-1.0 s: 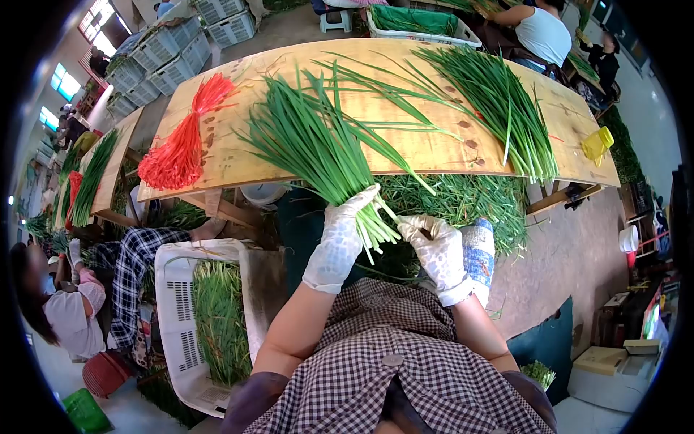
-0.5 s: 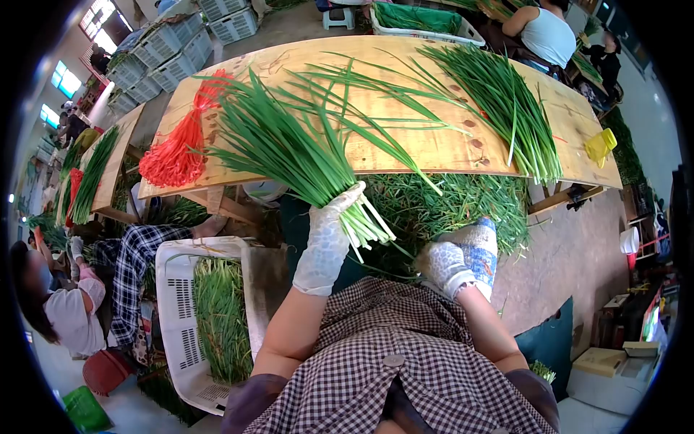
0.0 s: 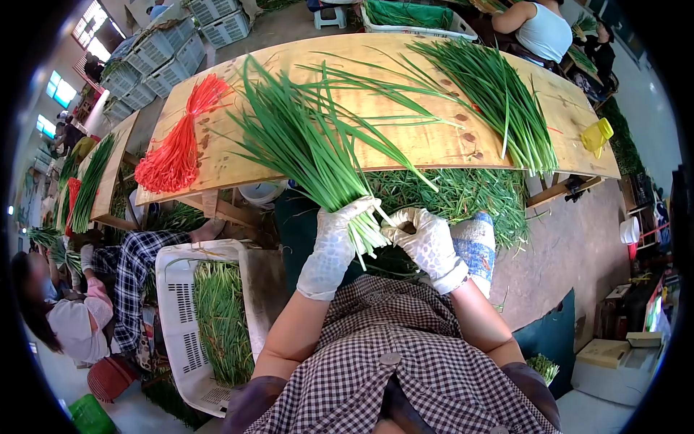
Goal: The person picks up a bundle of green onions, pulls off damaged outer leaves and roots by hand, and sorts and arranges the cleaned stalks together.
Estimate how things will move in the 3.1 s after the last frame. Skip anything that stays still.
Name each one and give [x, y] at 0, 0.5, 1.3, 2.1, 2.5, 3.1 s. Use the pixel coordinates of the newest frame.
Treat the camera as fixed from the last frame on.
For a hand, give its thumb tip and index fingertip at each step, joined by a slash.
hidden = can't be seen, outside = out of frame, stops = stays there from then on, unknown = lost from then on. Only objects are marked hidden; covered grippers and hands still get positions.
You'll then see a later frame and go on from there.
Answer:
bundle of green onions: [312, 159] [310, 161] [311, 161] [297, 158] [288, 151] [267, 153]
left hand: [364, 200]/[360, 190] [355, 200]/[354, 186] [367, 202]/[358, 193] [358, 196]/[350, 184] [362, 195]/[353, 180] [340, 203]/[333, 173]
right hand: [386, 232]/[393, 225] [428, 181]/[436, 181] [378, 207]/[375, 205] [383, 217]/[384, 211] [388, 218]/[390, 209] [403, 256]/[415, 252]

